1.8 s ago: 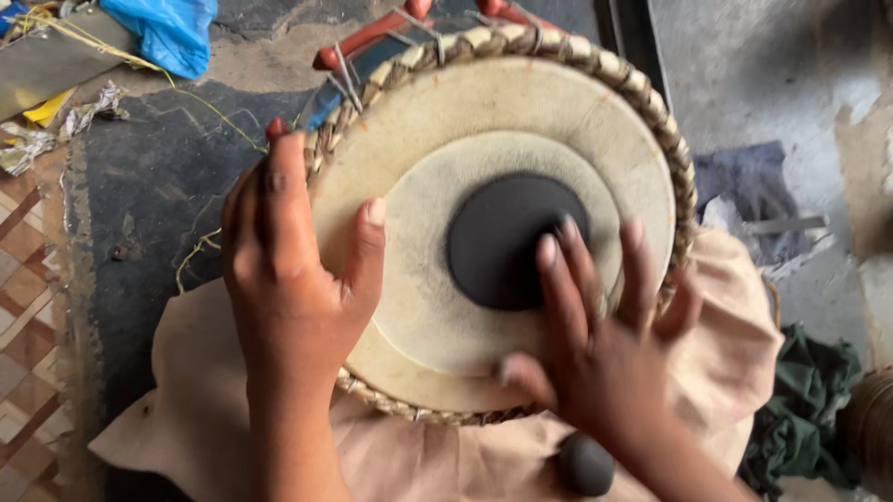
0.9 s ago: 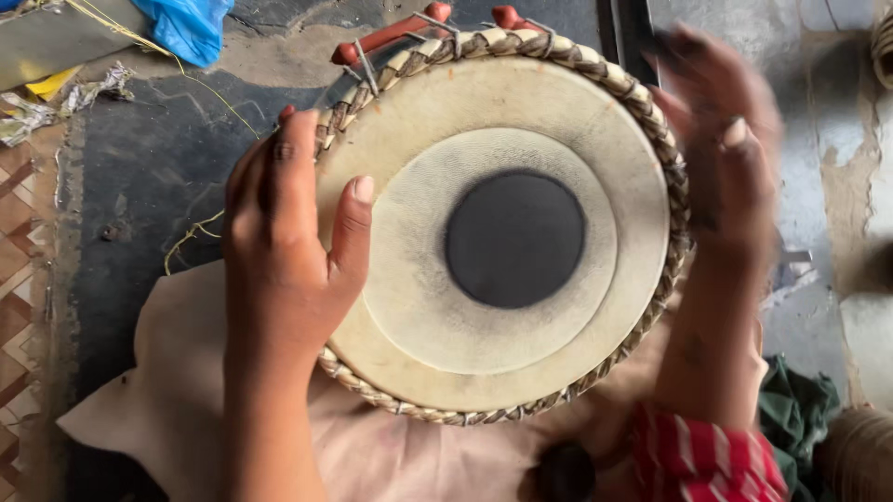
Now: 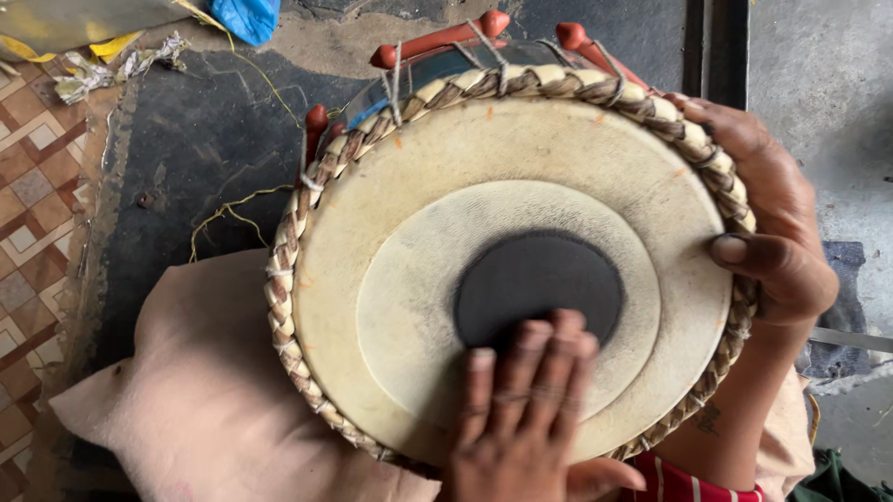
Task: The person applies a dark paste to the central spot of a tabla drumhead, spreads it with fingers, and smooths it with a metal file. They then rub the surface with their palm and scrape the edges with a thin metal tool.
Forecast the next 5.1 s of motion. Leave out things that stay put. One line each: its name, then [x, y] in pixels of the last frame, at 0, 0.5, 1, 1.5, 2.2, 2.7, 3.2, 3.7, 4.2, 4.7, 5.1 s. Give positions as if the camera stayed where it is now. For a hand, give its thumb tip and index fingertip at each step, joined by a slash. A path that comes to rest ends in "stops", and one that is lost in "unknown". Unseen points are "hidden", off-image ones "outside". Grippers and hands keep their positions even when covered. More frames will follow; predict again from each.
tabla drum: [513, 276] [516, 274] [519, 285] [520, 282] [506, 179] [477, 120] [531, 198] [493, 204] stops
left hand: [655, 456]/[581, 298] [670, 467]/[616, 311] [678, 479]/[622, 333] [667, 482]/[622, 333] [616, 204]/[596, 85] [561, 19]/outside [583, 124]/[595, 30] [663, 169]/[652, 43] [654, 208]/[704, 117] [568, 35]/outside [567, 208]/[592, 115]
right hand: [703, 258]/[680, 121] [726, 266]/[705, 119] [743, 287]/[719, 148] [743, 276]/[720, 130] [715, 164]/[703, 81] [589, 248]/[670, 199] [712, 162]/[697, 87] [698, 208]/[696, 143] [694, 268]/[696, 201] [692, 251]/[699, 178] [699, 213]/[680, 141]

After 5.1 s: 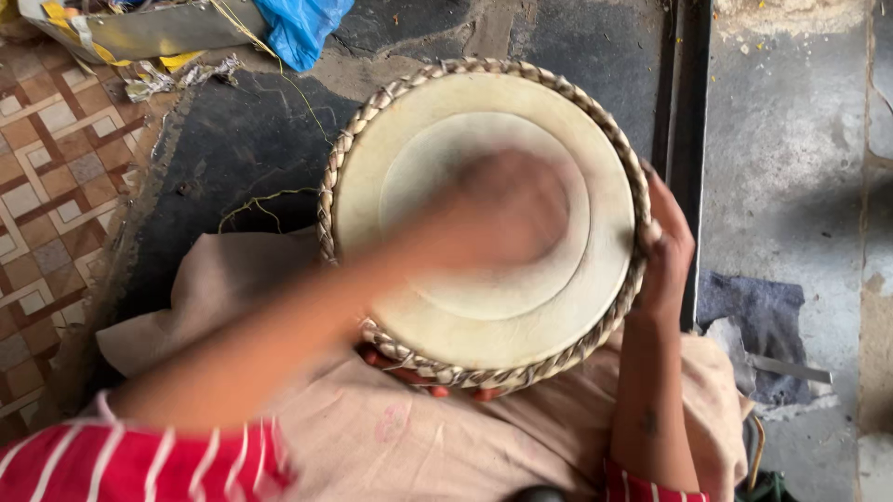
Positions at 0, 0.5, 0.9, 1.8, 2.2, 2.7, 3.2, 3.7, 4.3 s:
tabla drum: [484, 226] [494, 224] [500, 221] [490, 230] [489, 230] [494, 228] stops
left hand: [543, 229]/[566, 156] [439, 132]/[413, 103] [603, 145]/[619, 60] [599, 181]/[621, 91] [558, 236]/[560, 163] [575, 273]/[571, 183] [567, 233]/[550, 137] [536, 226]/[532, 139] [545, 232]/[534, 151]
right hand: [646, 241]/[640, 186] [680, 240]/[700, 176] [657, 253]/[651, 180] [659, 258]/[650, 193] [654, 259]/[645, 189] [654, 250]/[648, 181] [673, 204]/[678, 162] [655, 233]/[662, 152] [653, 222]/[659, 159]

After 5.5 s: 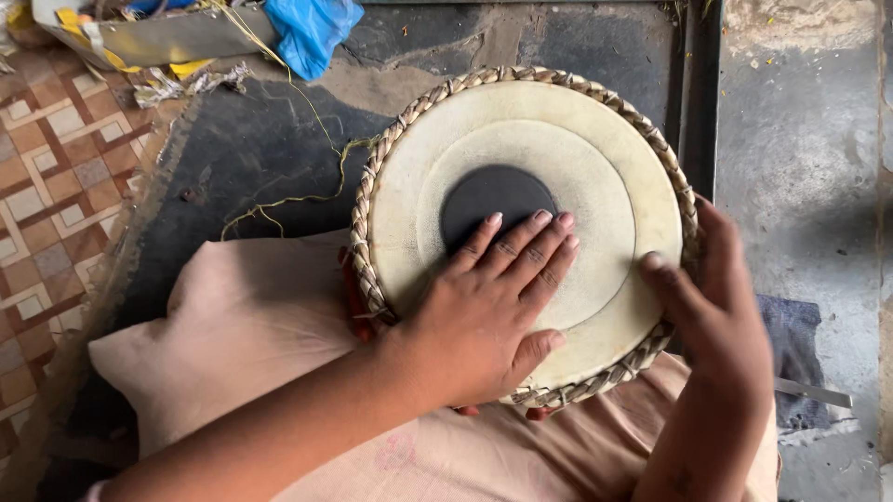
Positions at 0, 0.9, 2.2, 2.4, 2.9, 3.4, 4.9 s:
tabla drum: [525, 240] [531, 240] [501, 234] [514, 240] [499, 234] [523, 232] [509, 241]
left hand: [569, 305]/[581, 200] [526, 288]/[523, 213] [559, 282]/[533, 170] [531, 304]/[548, 213] [544, 282]/[527, 175] [572, 351]/[592, 232] [589, 418]/[597, 284]
right hand: [657, 252]/[684, 192] [673, 250]/[687, 189] [649, 255]/[679, 180] [659, 249]/[664, 166] [636, 264]/[663, 161] [648, 248]/[687, 179] [669, 266]/[664, 148]

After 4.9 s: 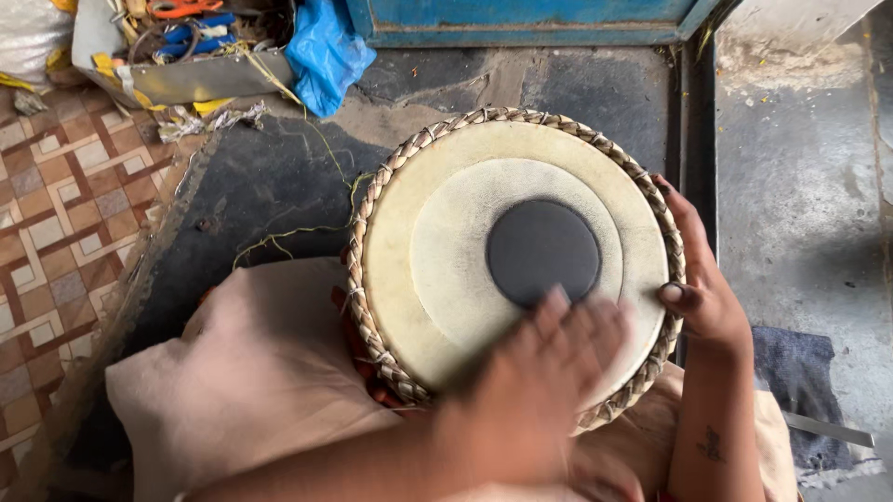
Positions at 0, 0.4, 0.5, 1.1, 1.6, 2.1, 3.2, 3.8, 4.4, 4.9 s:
tabla drum: [513, 272] [508, 274] [512, 278] [523, 278] [530, 281] [531, 278] [535, 268] [519, 275] [507, 257] [519, 274]
left hand: [596, 453]/[600, 315] [533, 382]/[515, 260] [500, 362]/[475, 230] [591, 382]/[570, 250] [598, 334]/[588, 198] [607, 298]/[563, 166] [608, 270]/[562, 158] [621, 364]/[605, 220] [586, 440]/[577, 325] [579, 255]/[551, 150]
right hand: [670, 299]/[661, 185] [665, 301]/[663, 214] [663, 355]/[655, 225] [675, 293]/[675, 207] [664, 296]/[670, 203] [676, 295]/[681, 201] [677, 283]/[681, 193] [675, 300]/[674, 200] [691, 287]/[767, 199] [681, 260]/[657, 205]

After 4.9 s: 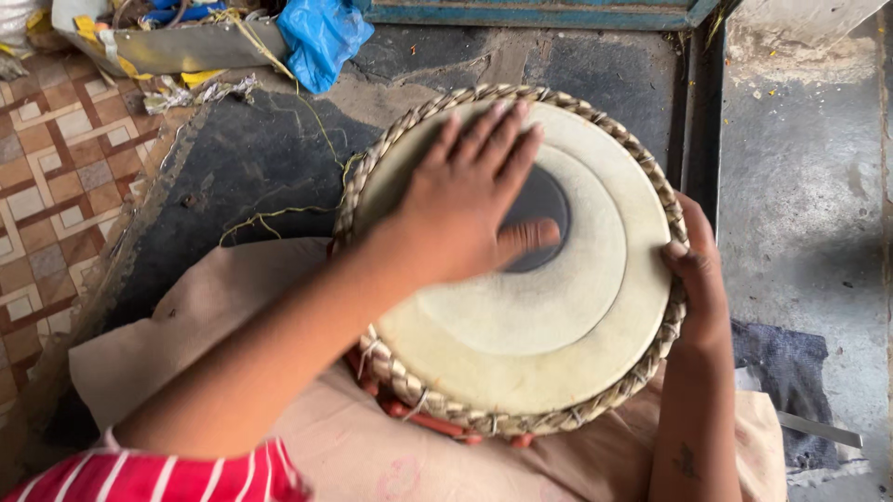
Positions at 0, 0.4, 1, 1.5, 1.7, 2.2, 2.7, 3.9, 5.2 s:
left hand: [573, 244]/[549, 133] [573, 297]/[559, 169] [565, 270]/[525, 139] [562, 327]/[581, 224] [537, 273]/[536, 195] [531, 245]/[493, 168] [540, 302]/[534, 212] [486, 295]/[502, 221] [606, 421]/[599, 314]
right hand: [679, 254]/[657, 196] [678, 249]/[660, 192] [678, 250]/[662, 196] [683, 255]/[670, 197] [678, 252]/[663, 197] [683, 242]/[747, 203] [648, 287]/[703, 209] [664, 276]/[695, 209] [808, 240]/[820, 197]

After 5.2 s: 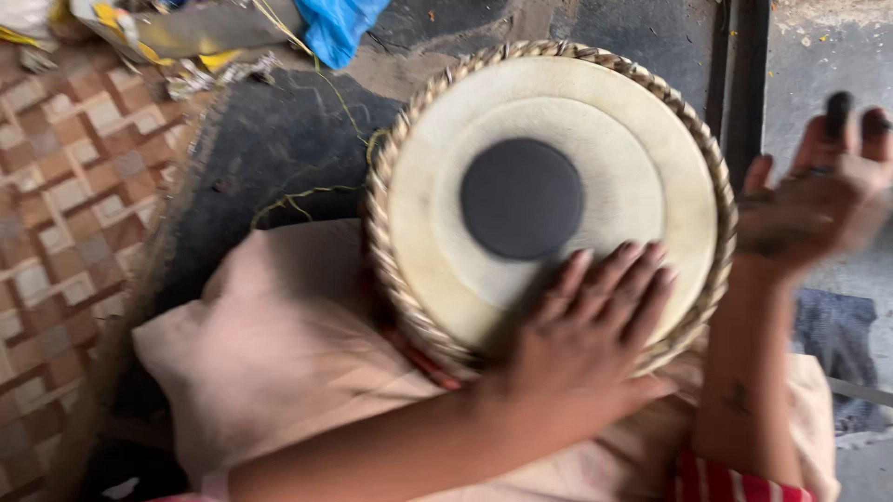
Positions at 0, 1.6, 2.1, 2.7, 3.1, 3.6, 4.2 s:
tabla drum: [550, 216] [556, 222] [563, 210] [543, 236] [559, 264] [562, 253] [577, 267]
round black polishing stone: hidden outside outside outside outside [618, 483] [469, 7]
left hand: [645, 385]/[636, 279] [478, 183]/[478, 114] [430, 147]/[446, 113] [402, 69]/[391, 104] [470, 129]/[482, 105] [475, 120]/[482, 99] [483, 120]/[492, 97]
right hand: [865, 192]/[878, 146] [734, 247]/[763, 188] outside outside [659, 499]/[673, 481] [601, 459]/[610, 456] [506, 166]/[513, 131]

